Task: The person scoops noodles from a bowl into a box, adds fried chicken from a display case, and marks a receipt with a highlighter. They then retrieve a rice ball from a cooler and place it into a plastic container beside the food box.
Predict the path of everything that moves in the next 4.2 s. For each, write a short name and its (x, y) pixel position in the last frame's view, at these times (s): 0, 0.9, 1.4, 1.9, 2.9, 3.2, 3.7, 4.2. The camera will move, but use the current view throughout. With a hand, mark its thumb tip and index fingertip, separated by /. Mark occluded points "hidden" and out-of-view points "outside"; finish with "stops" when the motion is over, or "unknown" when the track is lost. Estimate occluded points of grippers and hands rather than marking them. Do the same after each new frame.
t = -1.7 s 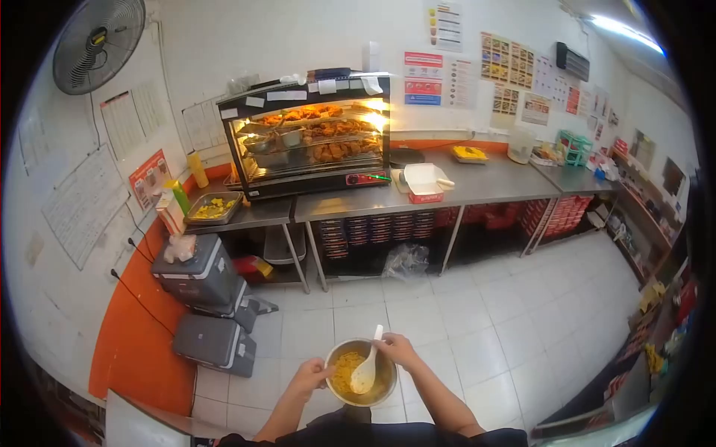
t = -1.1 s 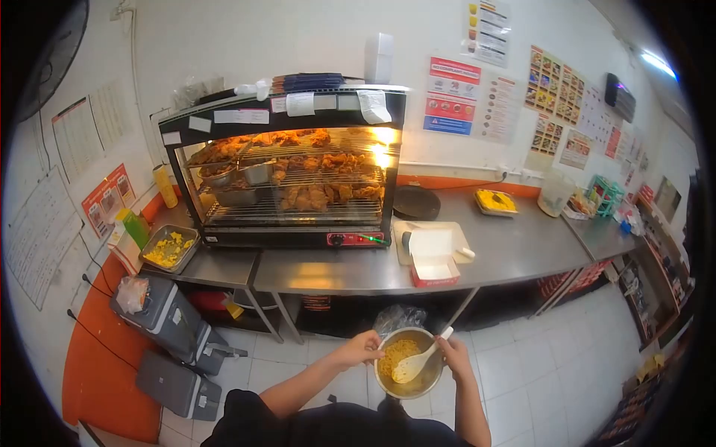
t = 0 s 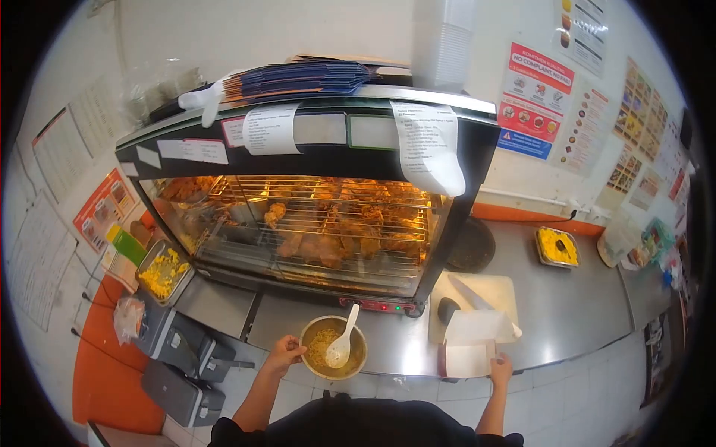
steel mixing bowl: (332, 348) (339, 338) (359, 341) (363, 335) (369, 336) (369, 332) (374, 328) (372, 318)
white plastic serving spoon: (340, 346) (345, 337) (366, 346) (386, 325) (384, 333) (378, 340) (391, 333) (381, 328)
portion of yellow noodles: (322, 344) (330, 331) (348, 333) (352, 334) (362, 347) (361, 343) (369, 344) (372, 348)
red and white takeaway box: (469, 351) (393, 342) (386, 341) stops
left hand: (305, 348)/(300, 343) (315, 335)/(310, 328) (335, 342)/(331, 335) (344, 352)/(335, 350) (352, 359)/(347, 359) (352, 354)/(347, 355) (352, 347)/(346, 347) (348, 340)/(343, 341)
right hand: (495, 361)/(504, 353) (381, 335)/(387, 318) (393, 343)/(394, 331) (415, 336)/(413, 332) (408, 350)/(401, 344) (400, 352)/(392, 345) (405, 343)/(400, 335) (405, 344)/(398, 335)

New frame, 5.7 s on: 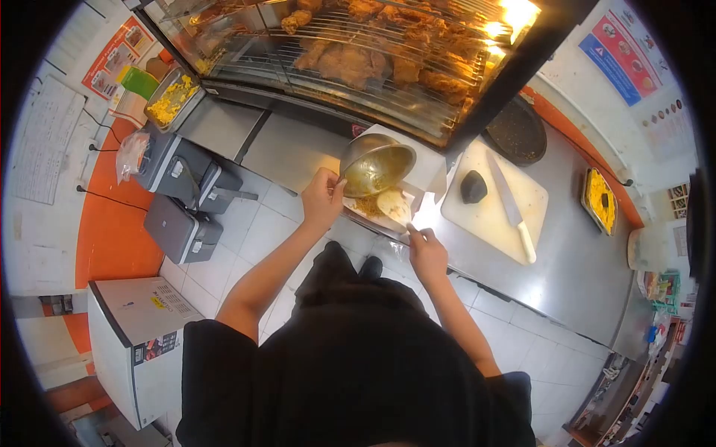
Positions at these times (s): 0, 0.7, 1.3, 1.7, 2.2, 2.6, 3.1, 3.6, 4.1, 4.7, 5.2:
steel mixing bowl: (376, 164) (272, 147) (224, 127) (213, 119) stops
white plastic serving spoon: (395, 208) (264, 153) (224, 130) (213, 123) stops
left hand: (343, 179)/(335, 180) (257, 173)/(253, 174) (214, 149)/(212, 152) (215, 161)/(223, 166) (235, 142)/(249, 143) (191, 90)/(202, 79) (156, 73)/(159, 67) (117, 27)/(119, 23) unknown
right hand: (412, 241)/(411, 227) (296, 172)/(299, 161) (392, 205)/(396, 204) (388, 208)/(376, 212) (270, 159)/(279, 143) (175, 136)/(179, 122) unknown

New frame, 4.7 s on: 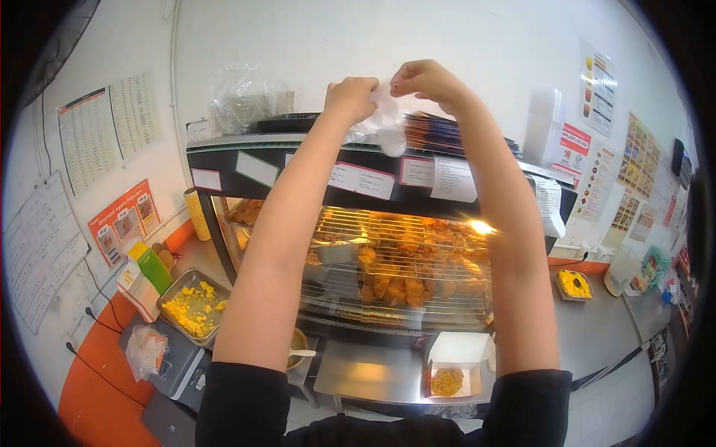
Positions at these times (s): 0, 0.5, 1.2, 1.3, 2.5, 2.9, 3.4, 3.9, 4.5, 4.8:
clear plastic glove: (384, 110) (389, 85) (366, 39) (346, 16) (400, 351) (405, 370) (411, 364) (401, 372) (398, 362) (408, 358)
bunch of clear plastic gloves: (378, 129) (376, 124) (380, 122) (393, 106) (369, 128) stops
left hand: (374, 107)/(373, 91) (379, 97)/(383, 83) (331, 4)/(323, 12) outside/(292, 4) (383, 331)/(383, 318) (384, 343)/(384, 350) (378, 349)/(379, 349) (407, 361)/(400, 363) (401, 359)/(394, 356) (406, 352)/(404, 346)
right hand: (395, 87)/(395, 86) (434, 58)/(432, 57) (435, 116)/(434, 112) (450, 97)/(449, 94) (427, 337)/(418, 342) (430, 341)/(425, 335) (444, 345)/(440, 333) (401, 372)/(398, 374) (415, 367)/(418, 368) (419, 370)/(422, 372)

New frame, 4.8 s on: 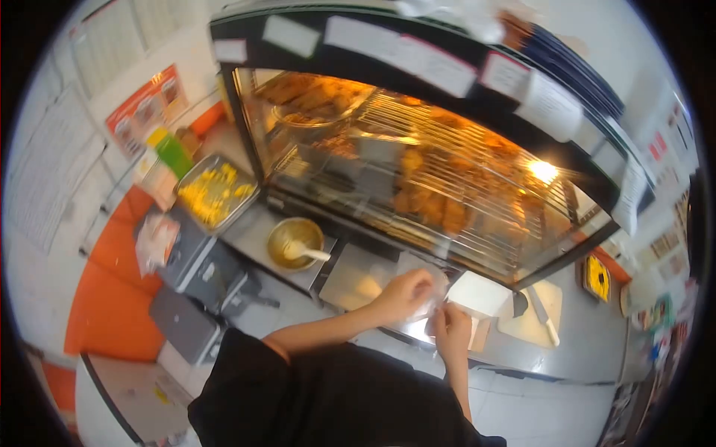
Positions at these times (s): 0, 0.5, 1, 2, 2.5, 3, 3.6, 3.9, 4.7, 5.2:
white paper order receipt: (632, 196) (632, 196) (632, 196) (632, 196) (632, 196) (632, 196) (627, 199) (451, 251) (374, 232) (349, 240)
clear plastic glove: (426, 294) (440, 273) (438, 261) hidden hidden hidden hidden hidden hidden hidden
sliding glass door: (475, 199) (475, 199) (475, 199) (490, 208) (473, 198) (402, 173) (342, 150) stops
left hand: (427, 291)/(428, 284) (425, 291)/(427, 275) (429, 307)/(433, 301) (317, 307)/(320, 303) (372, 305)/(376, 303) (352, 318)/(352, 316) (440, 300)/(446, 291) (452, 271)/(459, 257) (381, 261)/(368, 221) (360, 267)/(351, 239)
right hand: (434, 314)/(437, 317) (468, 274)/(448, 270) (451, 240)/(437, 222) (554, 253)/(559, 252) (544, 244)/(540, 241) (480, 233)/(488, 212) (622, 232)/(613, 233) (451, 284)/(443, 285) (506, 145)/(509, 131) (519, 127)/(519, 114)

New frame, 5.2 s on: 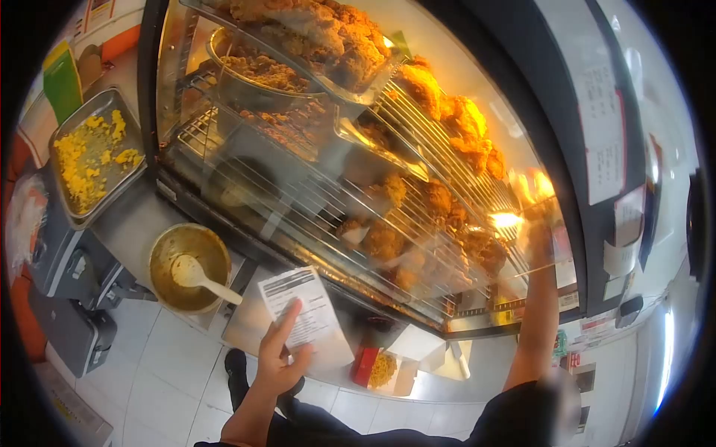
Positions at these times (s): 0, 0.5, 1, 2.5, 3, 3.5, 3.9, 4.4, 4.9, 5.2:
white paper order receipt: (304, 318) (270, 310) (275, 300) (276, 313) (272, 308) (328, 320) (350, 351) (406, 392) (406, 406) (376, 417)
piece of fried chicken: hidden hidden hidden hidden hidden (520, 269) (450, 361) (390, 370) stops
left hand: (310, 349)/(299, 305) (271, 335)/(264, 300) (273, 322)/(273, 286) (274, 333)/(272, 301) (269, 326)/(267, 296) (324, 338)/(328, 310) (349, 368)/(352, 333) (413, 410)/(419, 383) (415, 441)/(421, 411) outside/(391, 430)
right hand: (519, 186)/(524, 173) (510, 153)/(514, 141) (478, 118)/(481, 106) (523, 200)/(528, 194) (552, 239)/(557, 234) (533, 258)/(540, 251) (503, 353)/(481, 350) (415, 381)/(420, 372) (418, 371)/(413, 362) (401, 379)/(397, 368)

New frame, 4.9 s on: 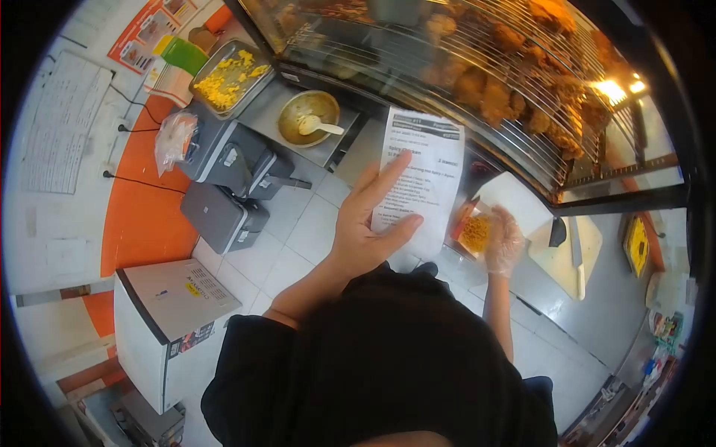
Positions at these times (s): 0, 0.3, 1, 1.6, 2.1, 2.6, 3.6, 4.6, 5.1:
steel mixing bowl: (309, 118) (309, 118) (309, 118) (313, 119) (406, 184) (408, 168) stops
white plastic serving spoon: (314, 124) (314, 124) (314, 124) (317, 125) (411, 191) (412, 181) stops
red and white takeaway box: (492, 229) (492, 229) (492, 229) (492, 229) (492, 229) (492, 229) (536, 330) (601, 330) hidden
white paper order receipt: (418, 180) (366, 167) (299, 164) (192, 202) (263, 139) (405, 141) (599, 353) (565, 357) (185, 294)
piece of fried chicken: (493, 236) (497, 239) (504, 247) (504, 247) (504, 247) (504, 247) (531, 335) hidden hidden
left hand: (413, 220)/(401, 153) (369, 212)/(345, 138) (311, 199)/(271, 139) (202, 211)/(167, 202) (271, 154)/(237, 127) (397, 165)/(398, 125) (574, 373)/(612, 336) (544, 372)/(574, 352) (208, 319)/(192, 303)
right hand: (499, 218)/(498, 210) (472, 211)/(473, 202) (386, 185)/(385, 186) (323, 132)/(328, 133) (418, 217)/(422, 209) (495, 253)/(504, 251) (535, 351)/(528, 349) (569, 318)/(570, 316) (338, 252)/(340, 250)

